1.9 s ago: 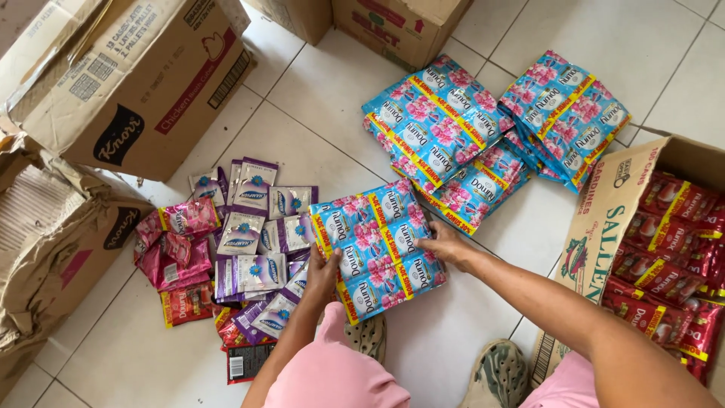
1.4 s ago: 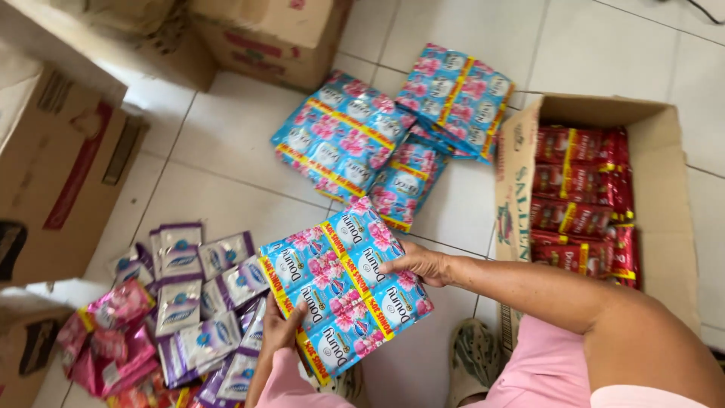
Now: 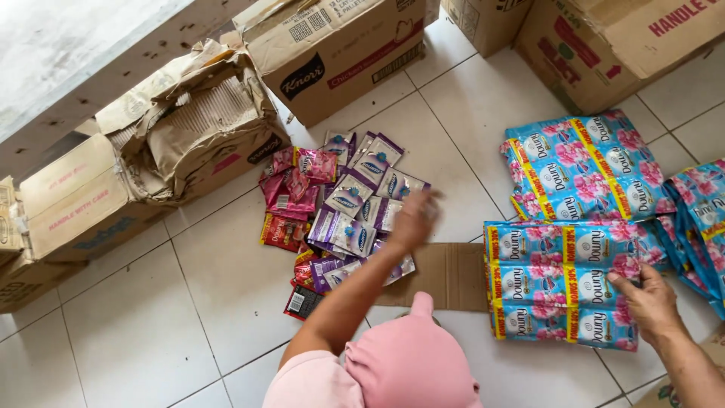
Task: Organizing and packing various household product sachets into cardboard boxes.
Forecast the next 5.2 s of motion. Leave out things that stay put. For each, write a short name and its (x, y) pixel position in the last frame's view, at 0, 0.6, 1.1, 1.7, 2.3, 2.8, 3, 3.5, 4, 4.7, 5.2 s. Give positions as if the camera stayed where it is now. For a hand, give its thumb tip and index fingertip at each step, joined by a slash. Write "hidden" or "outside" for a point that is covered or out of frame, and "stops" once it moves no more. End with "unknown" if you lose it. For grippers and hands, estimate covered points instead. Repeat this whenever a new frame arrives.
blue floral Downy sachet bundle: (563, 283) (550, 290) (555, 300) (590, 319) outside outside outside outside outside outside outside
blue floral Downy sachet bundle: (583, 168) (583, 168) (583, 168) (583, 168) (583, 168) (583, 168) (583, 168) (583, 168) (583, 168) (583, 168) (607, 173)
pink Downy sachet strip: (294, 181) (305, 170) (387, 163) (424, 200) (423, 185) stops
left hand: (437, 213)/(435, 199) (298, 189)/(281, 174) (411, 207)/(422, 207) (548, 306)/(551, 273) outside outside outside outside outside (571, 205)/(550, 192) (581, 206)/(564, 203)
right hand: (610, 276)/(613, 263) (609, 281)/(619, 267) (629, 302)/(635, 288) (675, 339)/(676, 326) outside outside outside outside outside (685, 335)/(685, 322) (609, 299)/(606, 287)

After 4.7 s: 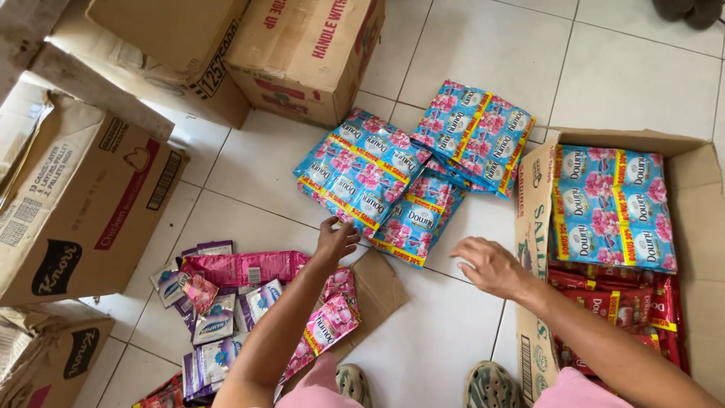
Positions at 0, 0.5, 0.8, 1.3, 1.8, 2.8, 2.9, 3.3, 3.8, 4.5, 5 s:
blue floral Downy sachet bundle: (361, 170) (359, 178) (354, 228) (361, 261) (342, 279) (290, 291) (289, 290) (290, 289) (298, 287) (347, 238) (374, 225)
left hand: (350, 222)/(338, 219) (357, 218)/(349, 221) (364, 280)/(355, 277) (334, 285)/(324, 292) (323, 290)/(315, 281) (227, 328)/(178, 301) (232, 334)/(187, 301) (208, 305)/(168, 292) (206, 287)/(197, 283) (243, 274)/(242, 266) (355, 302)/(351, 258)
right hand: (460, 263)/(454, 254) (413, 273)/(410, 263) (411, 221)/(419, 203) (396, 237)/(408, 225) (343, 313)/(350, 303) (385, 254)/(382, 247) (387, 257)/(386, 252) (376, 261)/(376, 259) (381, 261)/(379, 268) (432, 206)/(429, 204) (470, 178)/(467, 187)

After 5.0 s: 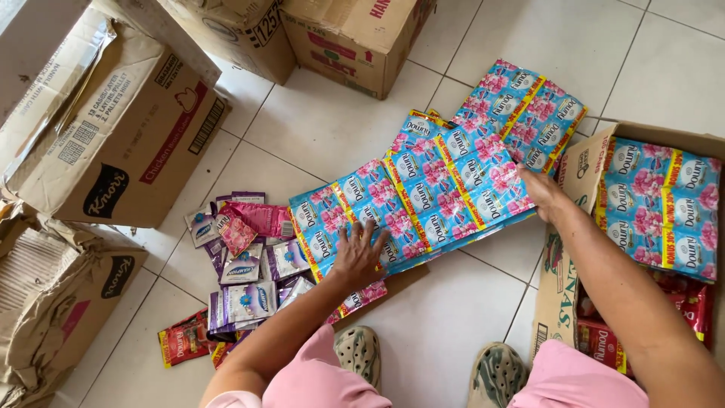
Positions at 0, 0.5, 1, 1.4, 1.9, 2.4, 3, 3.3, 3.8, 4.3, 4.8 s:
blue floral Downy sachet bundle: (410, 201) (401, 201) (397, 213) (341, 241) (348, 240) (352, 243) (353, 246) (359, 246) (465, 203) outside outside
left hand: (383, 274)/(385, 230) (374, 267)/(387, 242) (396, 282)/(396, 254) (285, 225)/(326, 219) (308, 253)/(282, 242) (316, 250)/(306, 253) (311, 255)/(299, 248) (315, 247)/(311, 232) (394, 236)/(396, 203) (669, 280)/(714, 287) (658, 218)/(668, 219)
right hand: (518, 166)/(512, 175) (498, 181)/(498, 177) (478, 196)/(462, 176) (379, 268)/(357, 238) (399, 245)/(404, 235) (398, 244)/(402, 219) (393, 243)/(393, 233) (411, 251)/(403, 229) (550, 261)/(545, 214) outside outside

